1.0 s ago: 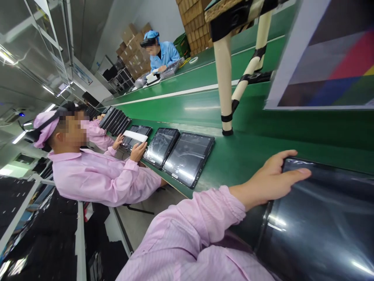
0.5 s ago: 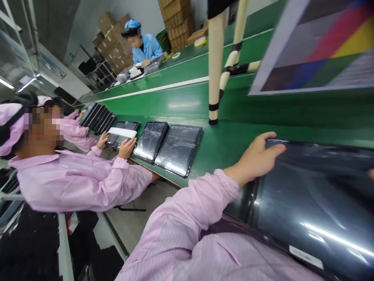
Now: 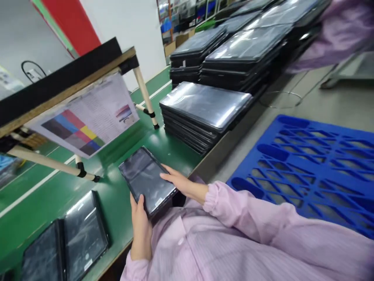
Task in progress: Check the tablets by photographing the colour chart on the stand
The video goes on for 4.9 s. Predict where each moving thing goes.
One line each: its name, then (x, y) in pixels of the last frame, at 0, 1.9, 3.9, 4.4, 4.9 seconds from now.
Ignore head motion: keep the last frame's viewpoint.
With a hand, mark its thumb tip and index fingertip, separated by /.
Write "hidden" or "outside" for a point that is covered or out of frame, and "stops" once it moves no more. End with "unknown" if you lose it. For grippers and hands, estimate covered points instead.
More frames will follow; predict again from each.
black tablet: (147, 181) (178, 87) stops
black tablet in film: (85, 233) (85, 233) (106, 208) (153, 171) (154, 168)
black tablet in film: (42, 254) (42, 254) hidden (133, 202) (127, 199)
left hand: (141, 195)/(134, 188) (212, 159)/(187, 141) unknown

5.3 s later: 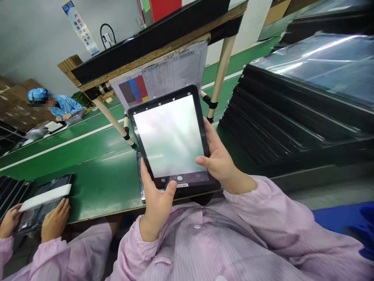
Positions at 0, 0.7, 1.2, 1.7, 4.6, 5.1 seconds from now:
black tablet in film: (172, 143) (161, 138) (160, 139) (161, 141) (159, 194) (164, 201)
left hand: (172, 181)/(142, 159) (176, 174)/(134, 163) stops
right hand: (195, 155)/(198, 117) (193, 155)/(180, 134) (191, 156)/(178, 134) (194, 152)/(176, 140) (151, 140)/(157, 143) (151, 140)/(158, 142)

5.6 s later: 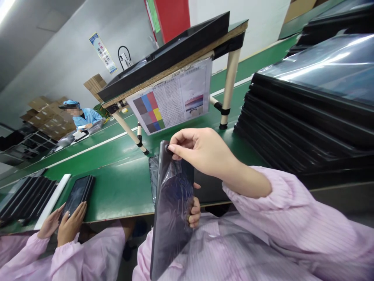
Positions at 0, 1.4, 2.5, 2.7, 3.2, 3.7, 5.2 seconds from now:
black tablet in film: (174, 207) (169, 159) (171, 147) (170, 146) (171, 148) (171, 149) (197, 167)
left hand: (62, 205)/(66, 203) (142, 164)/(141, 156) (185, 186)/(142, 166) (185, 187)/(142, 167) (187, 187)/(143, 168) (187, 188)/(142, 169) (167, 170)/(165, 161)
right hand: (168, 147)/(171, 150) (195, 143)/(178, 152) (207, 135)/(187, 145) (207, 136)/(188, 145) (207, 140)/(189, 147) (206, 140)/(189, 145) unknown

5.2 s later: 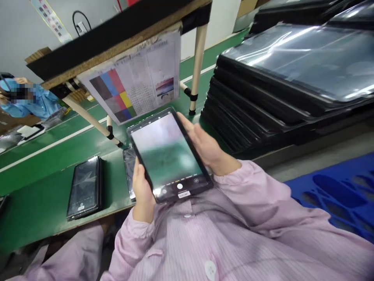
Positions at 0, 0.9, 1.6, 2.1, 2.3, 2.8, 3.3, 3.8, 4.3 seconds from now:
black tablet in film: (129, 172) (129, 172) (132, 169) (124, 168) (121, 167) (128, 139) (133, 142) (133, 139) (130, 140)
left hand: (140, 162)/(138, 153) (135, 196)/(120, 178) (135, 198)/(121, 174) (117, 172)/(122, 169) (115, 179)/(116, 171) (137, 175)/(113, 158) (156, 171)/(111, 162) (157, 171)/(112, 163) (160, 172)/(111, 165)

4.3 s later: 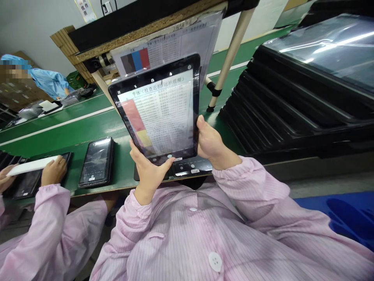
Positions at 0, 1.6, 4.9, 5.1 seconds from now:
black tablet in film: (159, 113) (187, 150) hidden hidden
black tablet in film: (96, 162) (96, 162) (199, 146) (193, 149)
left hand: (173, 157)/(130, 140) (119, 154)/(117, 149) unknown
right hand: (198, 114)/(172, 118) (189, 146)/(184, 147) (217, 137)/(209, 133) (211, 139)/(203, 138)

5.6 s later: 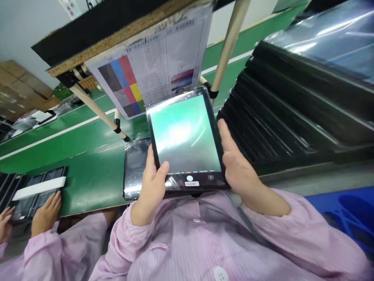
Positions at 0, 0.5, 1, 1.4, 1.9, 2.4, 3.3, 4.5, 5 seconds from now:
black tablet in film: (186, 142) (150, 128) (151, 130) (148, 132) (161, 152) (189, 151) (186, 158) hidden hidden
black tablet in film: (136, 169) (136, 169) (136, 169) (136, 169) (136, 169) (136, 169) (143, 167) (145, 133) (145, 131)
left hand: (165, 160)/(154, 142) (163, 171)/(112, 151) (167, 172)/(115, 155) (163, 175)/(115, 155) (130, 164)/(126, 153) (155, 160)/(150, 150) (124, 178)/(120, 172) (160, 172)/(115, 152) (165, 169)/(117, 154)
right hand: (219, 144)/(208, 128) (191, 127)/(165, 134) (188, 126)/(165, 140) (191, 135)/(162, 138) (206, 141)/(191, 94) (242, 122)/(213, 100) (149, 173)/(155, 160) (184, 130)/(166, 130) (187, 131)/(166, 134)

